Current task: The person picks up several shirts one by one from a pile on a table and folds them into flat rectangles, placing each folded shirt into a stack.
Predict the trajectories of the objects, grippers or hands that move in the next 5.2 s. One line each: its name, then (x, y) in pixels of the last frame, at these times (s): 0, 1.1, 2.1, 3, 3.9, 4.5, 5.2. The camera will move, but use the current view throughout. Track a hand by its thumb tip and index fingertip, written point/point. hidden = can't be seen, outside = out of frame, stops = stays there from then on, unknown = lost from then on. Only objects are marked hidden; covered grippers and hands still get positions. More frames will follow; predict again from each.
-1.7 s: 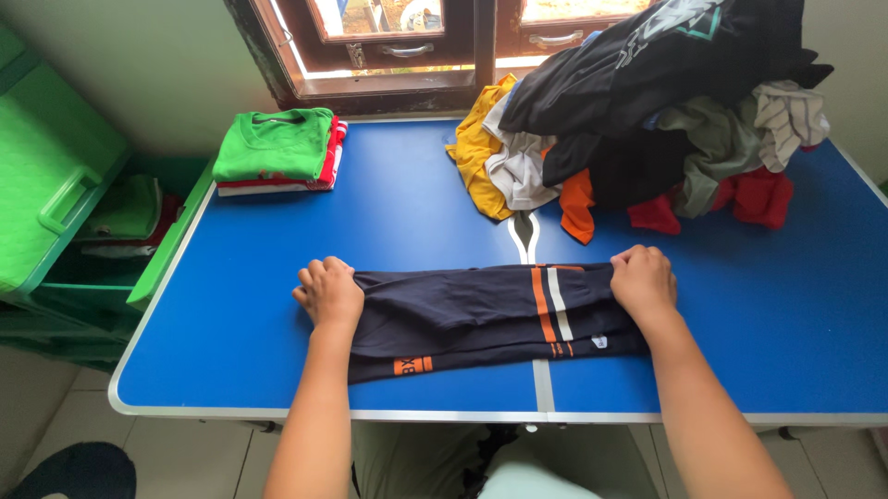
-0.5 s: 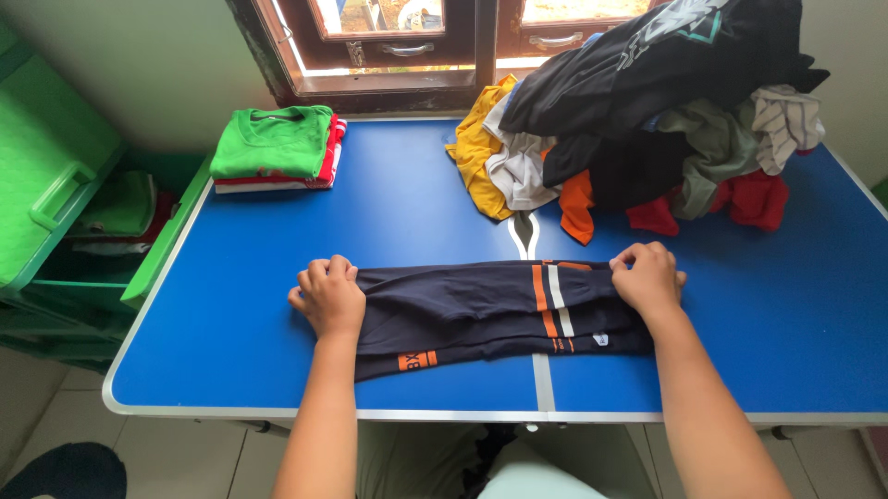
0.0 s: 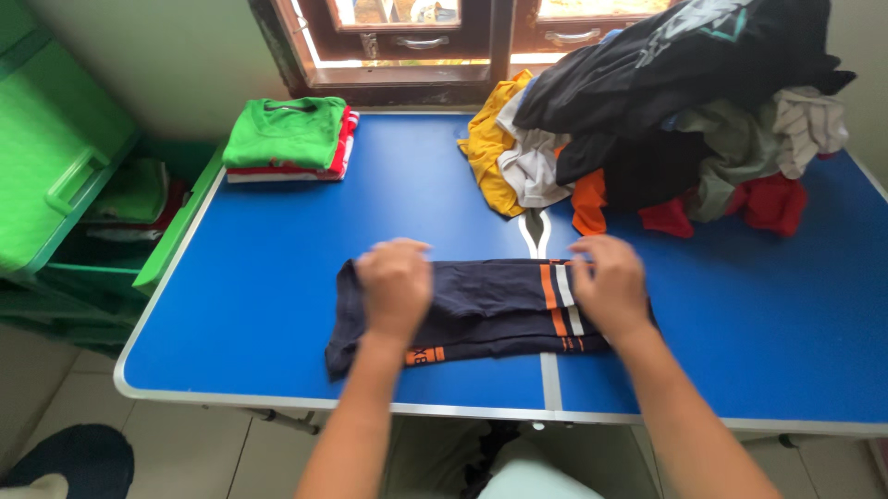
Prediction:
navy T-shirt with orange print: (486, 310) (490, 313) (446, 315) (433, 316) stops
left hand: (423, 258)/(426, 253) (477, 309)/(455, 271) (497, 275)/(507, 277) (465, 306)/(446, 283) (480, 288)/(462, 251) (496, 305)/(483, 275) (495, 316)/(479, 283)
right hand: (580, 259)/(578, 250) (595, 284)/(612, 262) (508, 275)/(516, 226) (500, 309)/(495, 277) (508, 307)/(505, 275) (501, 307)/(512, 274) (514, 309)/(508, 281)

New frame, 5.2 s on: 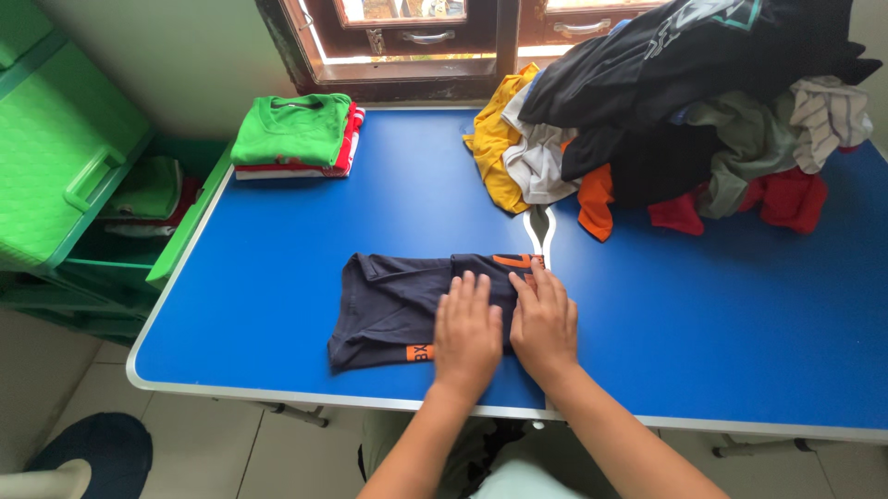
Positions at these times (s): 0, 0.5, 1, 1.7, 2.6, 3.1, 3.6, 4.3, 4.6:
navy T-shirt with orange print: (433, 308) (441, 306) (440, 309) (455, 294) (462, 303) (472, 296) (468, 293) (467, 296) (471, 301)
left hand: (500, 311)/(484, 278) (383, 286)/(335, 282) (380, 293)/(361, 297) (429, 258)/(416, 256) (401, 283)/(387, 285) (420, 270)/(412, 269) (446, 290)/(449, 279) (453, 292)/(440, 271) (434, 297)/(409, 303)
right hand: (519, 304)/(514, 276) (482, 319)/(478, 281) (478, 323)/(464, 284) (474, 334)/(457, 325) (503, 276)/(528, 248) (520, 272)/(541, 251) (487, 301)/(487, 279) (479, 311)/(491, 270) (498, 319)/(525, 297)

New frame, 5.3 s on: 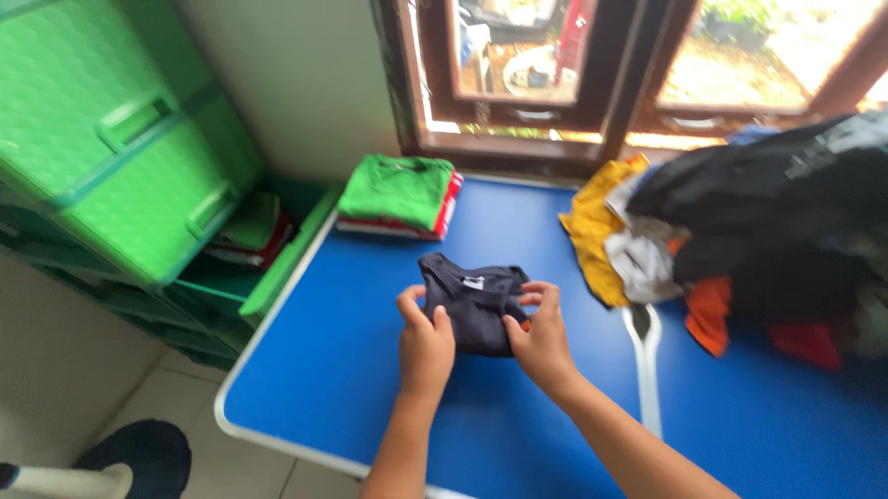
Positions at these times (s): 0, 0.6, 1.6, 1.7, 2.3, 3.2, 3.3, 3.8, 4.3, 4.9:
navy T-shirt with orange print: (476, 306) (383, 171) (386, 186) stops
yellow T-shirt: (594, 229) (594, 229) (594, 229) (594, 229) (594, 229) (591, 234) (587, 244) (573, 272) (567, 310) (513, 340)
left hand: (441, 306)/(421, 295) (349, 175)/(363, 168) (442, 240)/(435, 219) (460, 253)/(456, 233) (542, 355)/(533, 329) (540, 357)/(530, 328) (539, 357)/(528, 325) (539, 360)/(540, 332) (549, 366)/(544, 367) (521, 350)/(504, 313)
right hand: (507, 319)/(529, 289) (405, 191)/(405, 172) (455, 247)/(455, 219) (470, 261)/(470, 232) (546, 364)/(549, 331) (570, 325)/(582, 301) (558, 337)/(567, 313) (555, 362)/(544, 361) (573, 352)/(580, 322) (551, 374)/(539, 375)

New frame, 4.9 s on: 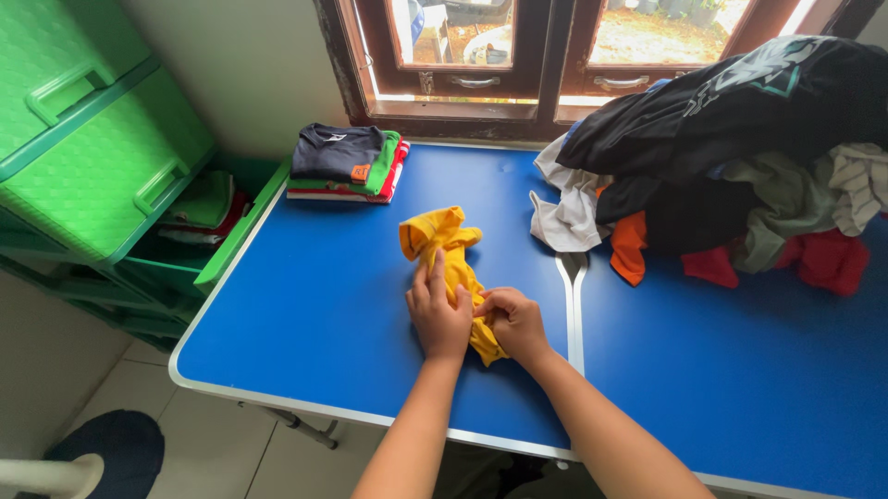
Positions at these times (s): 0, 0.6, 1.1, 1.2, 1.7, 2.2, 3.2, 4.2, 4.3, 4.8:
yellow T-shirt: (452, 277) (447, 274) (432, 271) (431, 271) (431, 279) (428, 281) (423, 274) (432, 275) (446, 286) (438, 310)
left hand: (460, 286)/(441, 252) (437, 289)/(431, 273) (479, 282)/(463, 269) (479, 282)/(456, 270) (414, 284)/(401, 279) (430, 284)/(414, 280) (369, 234)/(352, 236) (412, 282)/(401, 259) (420, 287)/(402, 267) (431, 332)/(404, 281)
right hand: (492, 309)/(481, 310) (497, 291)/(506, 273) (490, 311)/(481, 311) (490, 316)/(480, 316) (494, 306)/(489, 294) (469, 323)/(478, 279) (526, 244)/(525, 236) (552, 248)/(527, 233) (541, 323)/(516, 279) (484, 369)/(472, 278)

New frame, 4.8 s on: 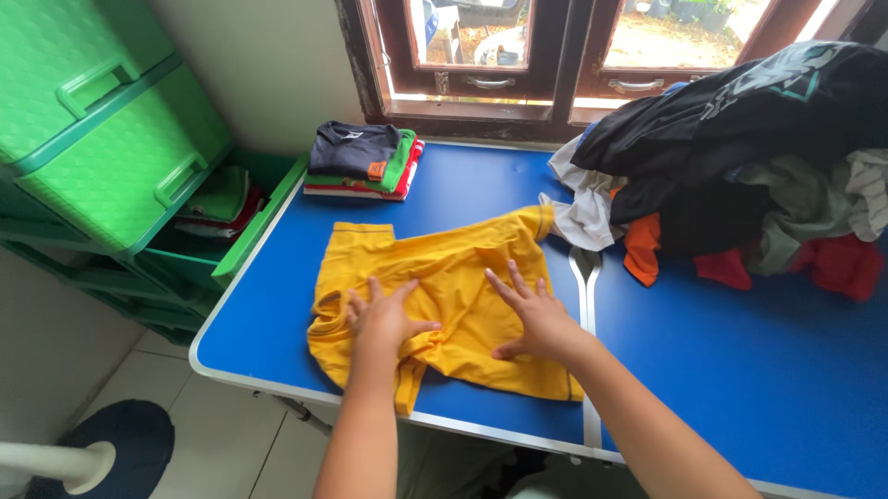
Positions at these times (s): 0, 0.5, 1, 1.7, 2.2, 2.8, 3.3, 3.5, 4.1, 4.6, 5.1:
yellow T-shirt: (451, 305) (450, 315) (447, 303) (465, 269) (454, 271) (448, 275) (454, 269) (452, 271) (457, 271) (449, 284) (464, 278)
left hand: (444, 326)/(418, 276) (378, 263)/(374, 257) (392, 264)/(378, 241) (378, 212)/(358, 171) (363, 282)/(341, 289) (399, 315)/(376, 321) (385, 356)/(384, 341) (364, 359)/(364, 352) (369, 378)/(372, 337) (336, 330)/(346, 328) (365, 322)/(338, 315)
right hand: (497, 364)/(486, 274) (528, 255)/(544, 260) (524, 229)/(535, 207) (547, 216)/(557, 167) (486, 296)/(499, 258) (478, 310)/(492, 264) (492, 343)/(469, 309) (513, 330)/(477, 307) (517, 330)/(491, 312) (576, 303)/(563, 285) (593, 290)/(585, 278)

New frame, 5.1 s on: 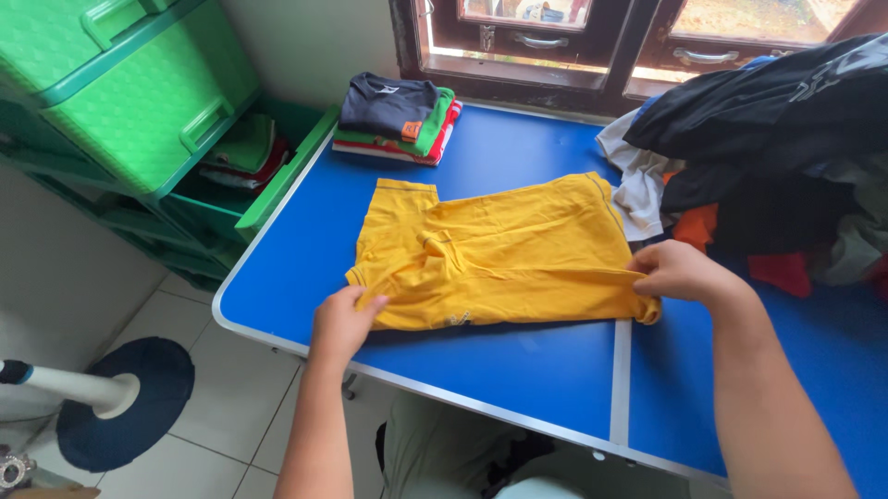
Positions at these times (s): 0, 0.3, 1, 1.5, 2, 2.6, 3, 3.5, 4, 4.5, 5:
yellow T-shirt: (497, 259) (479, 251) (493, 231) (480, 248) stops
left hand: (391, 297)/(363, 287) (352, 285)/(340, 292) (373, 249)/(354, 240) (342, 289)/(335, 276) (384, 272)/(378, 262) (370, 243)/(359, 249) (375, 228)/(368, 235) (371, 214)/(370, 211) (362, 202)/(365, 203) (373, 194)/(371, 193) (360, 268)/(348, 277)
right hand: (636, 284)/(627, 270) (621, 239)/(620, 231) (651, 239)/(642, 225) (637, 246)/(632, 247) (525, 293)/(521, 260) unknown

